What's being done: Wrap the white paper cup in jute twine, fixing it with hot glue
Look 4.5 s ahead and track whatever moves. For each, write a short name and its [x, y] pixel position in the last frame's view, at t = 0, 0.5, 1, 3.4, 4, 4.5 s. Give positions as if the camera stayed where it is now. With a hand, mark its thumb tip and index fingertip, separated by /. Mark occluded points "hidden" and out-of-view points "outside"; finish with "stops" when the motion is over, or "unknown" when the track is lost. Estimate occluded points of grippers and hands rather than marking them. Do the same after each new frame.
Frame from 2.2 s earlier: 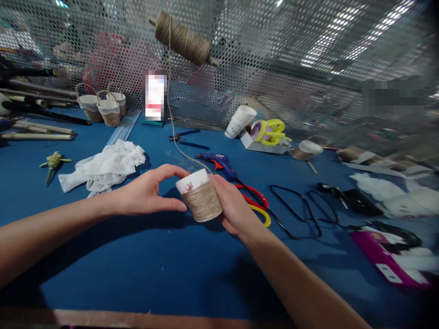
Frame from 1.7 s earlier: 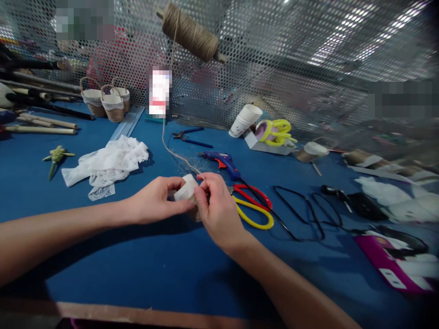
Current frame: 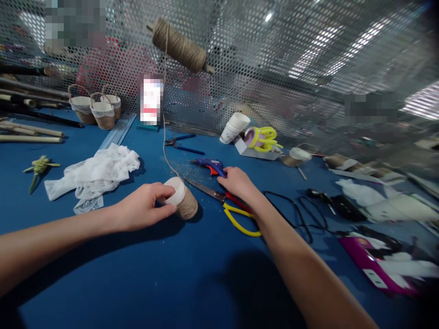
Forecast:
blue hot glue gun: [213, 167] [223, 163] [240, 181] [231, 210] stops
left hand: [176, 206]/[172, 211] [180, 207]/[182, 209] [178, 204]/[179, 204] stops
right hand: [217, 170]/[219, 171] [218, 178]/[223, 169] [223, 195]/[214, 190] [219, 225]/[226, 236] [220, 223]/[230, 238] [220, 224]/[230, 238]

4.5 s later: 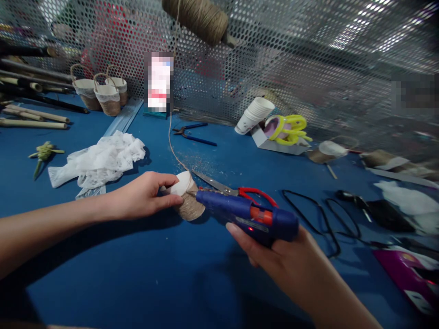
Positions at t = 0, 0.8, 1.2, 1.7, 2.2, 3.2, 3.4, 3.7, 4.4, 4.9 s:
blue hot glue gun: [248, 216] [249, 215] [253, 204] [253, 204] [246, 218] [254, 202] [253, 200] [254, 199] [252, 200] [251, 203]
left hand: [184, 199]/[182, 202] [184, 198]/[181, 201] [181, 198]/[180, 200] [181, 198]/[180, 199] [182, 199]/[182, 200] [180, 199]/[181, 200] [180, 199]/[181, 199] [178, 200]/[178, 199] [175, 201]/[180, 202] [176, 202]/[181, 204]
right hand: [231, 227]/[243, 244] [230, 228]/[242, 247] [234, 217]/[263, 251] [234, 217]/[257, 245] [227, 230]/[248, 259] [234, 214]/[260, 246] [234, 213]/[260, 244] [234, 211]/[259, 243] [233, 213]/[253, 244] [233, 217]/[259, 254]

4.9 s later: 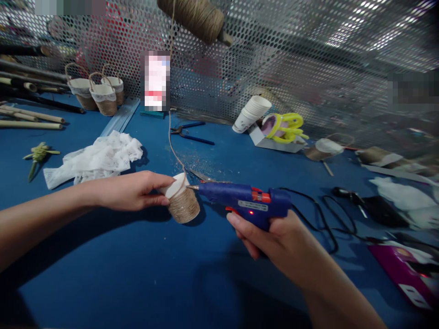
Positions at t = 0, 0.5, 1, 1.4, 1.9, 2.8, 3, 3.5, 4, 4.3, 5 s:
blue hot glue gun: [248, 201] [248, 203] [247, 206] [242, 215] [246, 198] [243, 212] [238, 216] [245, 202] [249, 189] [248, 159] [222, 163]
left hand: [173, 202]/[178, 204] [173, 202]/[180, 203] [174, 202]/[180, 203] [175, 201]/[181, 200] [174, 201]/[180, 201] [175, 201]/[183, 201] [176, 201]/[182, 201] [174, 202]/[181, 201] [174, 201]/[178, 202] [175, 202]/[177, 202] [175, 210]/[172, 211]
right hand: [230, 216]/[256, 252] [229, 215]/[255, 252] [227, 220]/[242, 243] [223, 227]/[244, 258] [228, 211]/[251, 242] [225, 225]/[245, 254] [221, 230]/[239, 257] [228, 214]/[250, 242] [230, 201]/[236, 222] [238, 162]/[240, 172] [198, 156]/[183, 177]

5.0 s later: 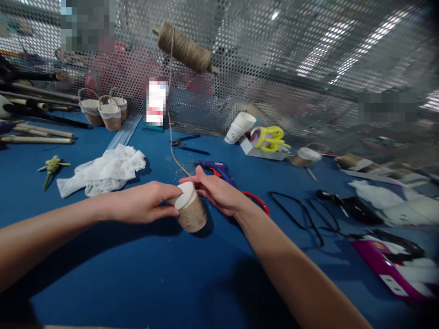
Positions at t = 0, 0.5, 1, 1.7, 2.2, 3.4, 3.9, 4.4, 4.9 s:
twine-wrapped white paper cup: [190, 207] [190, 209] [192, 207] [196, 210] [199, 210] [189, 212] [189, 217] [191, 215] [187, 211]
strand of jute twine: [171, 148] [181, 148] [180, 148] [181, 146] [184, 147] [175, 148] [178, 151] [180, 152] [175, 152]
left hand: [179, 212]/[176, 214] [182, 210]/[179, 211] [183, 211]/[179, 212] [185, 213]/[181, 215] [186, 214]/[184, 215] [187, 198]/[181, 209] [187, 199]/[177, 210] [187, 201]/[180, 212] [187, 220]/[185, 213]
right hand: [197, 165]/[184, 184] [210, 180]/[209, 181] [213, 181]/[213, 186] [208, 184]/[206, 187] [205, 185]/[206, 190] [197, 194]/[197, 197] [197, 194]/[198, 200] [198, 194]/[196, 197] [190, 202]/[192, 203]

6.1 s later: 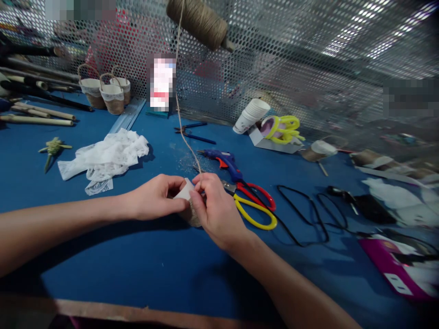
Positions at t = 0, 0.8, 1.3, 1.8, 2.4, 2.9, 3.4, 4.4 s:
twine-wrapped white paper cup: [190, 201] [192, 190] [190, 186] stops
blue hot glue gun: [225, 161] [225, 157] [256, 180] [245, 194] [244, 200] [248, 197] [246, 201] [249, 196]
left hand: [186, 204]/[185, 204] [185, 193]/[188, 194] [185, 188]/[186, 188] [185, 187]/[185, 188] [186, 187]/[186, 187] [183, 188]/[183, 189] stops
right hand: [192, 191]/[194, 193] [228, 166]/[230, 160] [236, 191]/[233, 196] [226, 204]/[238, 215] [229, 209]/[235, 216] [230, 209]/[244, 224] [230, 210]/[247, 229] [231, 207]/[246, 224]

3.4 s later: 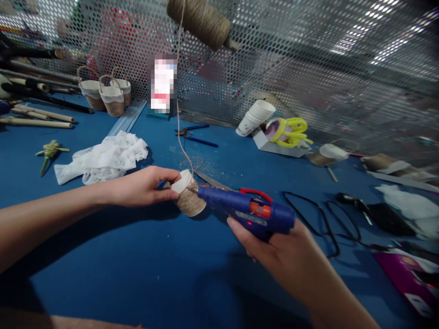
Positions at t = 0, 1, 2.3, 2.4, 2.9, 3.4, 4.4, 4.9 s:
blue hot glue gun: [248, 211] [251, 206] [251, 207] [253, 203] [254, 202] [252, 204] [250, 209] [251, 203]
right hand: [230, 221]/[248, 242] [232, 217]/[248, 236] [232, 220]/[255, 245] [234, 216]/[259, 244] [232, 212]/[257, 239] [231, 214]/[258, 245] [229, 219]/[235, 229] [230, 213]/[254, 242]

